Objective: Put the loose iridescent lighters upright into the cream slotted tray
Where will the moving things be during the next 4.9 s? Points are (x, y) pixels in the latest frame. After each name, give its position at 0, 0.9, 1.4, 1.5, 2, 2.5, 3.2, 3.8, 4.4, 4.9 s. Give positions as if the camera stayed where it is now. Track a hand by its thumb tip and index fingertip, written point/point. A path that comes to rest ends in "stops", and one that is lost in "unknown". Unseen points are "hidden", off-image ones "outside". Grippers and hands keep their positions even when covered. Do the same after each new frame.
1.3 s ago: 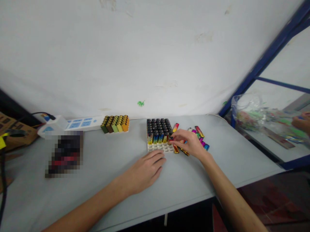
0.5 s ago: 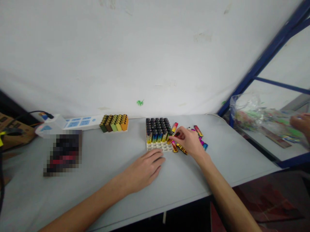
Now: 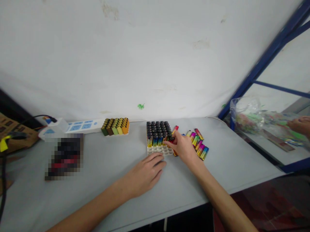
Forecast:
red-gold iridescent lighter: (175, 130) (175, 131) (179, 133) (179, 132) (181, 130) (175, 138) (166, 140) stops
silver-gold iridescent lighter: (188, 134) (188, 134) (188, 134) (188, 134) (188, 134) (188, 134) (188, 134) (190, 134) (186, 130) (175, 135)
right hand: (164, 142)/(171, 139) (174, 134)/(172, 132) (175, 136)/(178, 129) (175, 135)/(178, 127) (179, 129)/(181, 120) (173, 138)/(173, 133) (165, 142)/(161, 135) (187, 129)/(187, 127) (184, 128)/(184, 123) (173, 135)/(176, 128)

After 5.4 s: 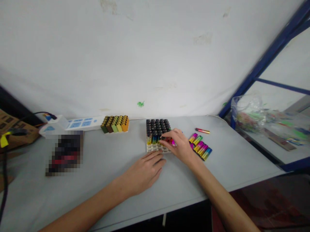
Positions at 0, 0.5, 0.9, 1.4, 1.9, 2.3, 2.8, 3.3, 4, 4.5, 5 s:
blue-gold iridescent lighter: (179, 137) (179, 137) (179, 137) (178, 135) (173, 132) (171, 137) (156, 142) stops
right hand: (160, 142)/(161, 138) (161, 141)/(160, 137) (181, 129)/(181, 126) (175, 137)/(178, 132) (172, 133)/(174, 124) (168, 136)/(169, 127) (160, 144)/(155, 140) (158, 144)/(154, 140) (161, 139)/(159, 128) (175, 138)/(175, 135) (173, 141)/(171, 137)

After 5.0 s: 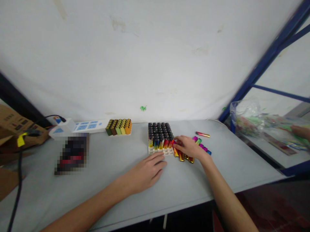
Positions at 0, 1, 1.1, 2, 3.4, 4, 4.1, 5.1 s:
pink-gold iridescent lighter: (175, 150) (168, 138) (158, 142) (151, 145) stops
red-gold iridescent lighter: (202, 135) (202, 135) (202, 135) (202, 135) (187, 134) (178, 133) (177, 135) (173, 145)
right hand: (174, 145)/(172, 141) (169, 137)/(169, 130) (161, 141)/(159, 134) (175, 133)/(173, 127) (185, 128)/(187, 136) (175, 136)/(172, 134) (175, 137)/(172, 135) (169, 144)/(178, 141)

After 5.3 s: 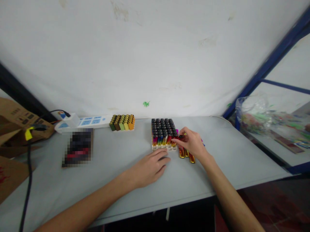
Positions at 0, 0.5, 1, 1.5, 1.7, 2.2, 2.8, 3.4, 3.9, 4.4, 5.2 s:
green-gold iridescent lighter: (186, 132) (186, 132) (184, 134) (183, 133) (186, 128) (181, 136) (170, 141) stops
right hand: (172, 139)/(180, 137) (169, 143)/(176, 137) (186, 134)/(182, 131) (187, 135)/(187, 134) (190, 129)/(190, 127) (180, 133)/(180, 128) (171, 140)/(168, 137) (169, 143)/(167, 140) (185, 129)/(184, 127) (190, 134)/(189, 132) (186, 132)/(190, 136)

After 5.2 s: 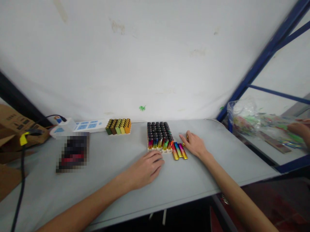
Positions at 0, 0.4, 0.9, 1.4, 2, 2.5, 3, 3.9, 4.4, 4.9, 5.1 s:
magenta-gold iridescent lighter: (187, 137) (183, 138) (172, 142) (164, 139) (162, 141) (160, 143) (169, 161) (175, 149) (161, 144) stops
right hand: (181, 135)/(185, 139) (178, 141)/(172, 133) (170, 145)/(169, 142) (164, 142)/(166, 131) (161, 141)/(156, 135) (157, 142)/(159, 138) (159, 141)/(164, 142) (174, 152)/(175, 147) (164, 145)/(156, 139) (184, 141)/(182, 136) (183, 145)/(181, 141)

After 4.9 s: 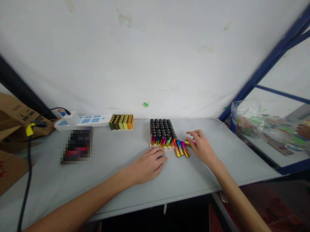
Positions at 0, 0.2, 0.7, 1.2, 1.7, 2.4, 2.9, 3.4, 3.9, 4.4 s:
right hand: (186, 139)/(184, 135) (185, 143)/(184, 139) (164, 140)/(164, 137) (163, 138)/(163, 134) (166, 131)/(161, 127) (157, 138)/(160, 139) (156, 137)/(161, 139) (179, 127)/(179, 127) (187, 140)/(188, 141) (187, 130)/(189, 136)

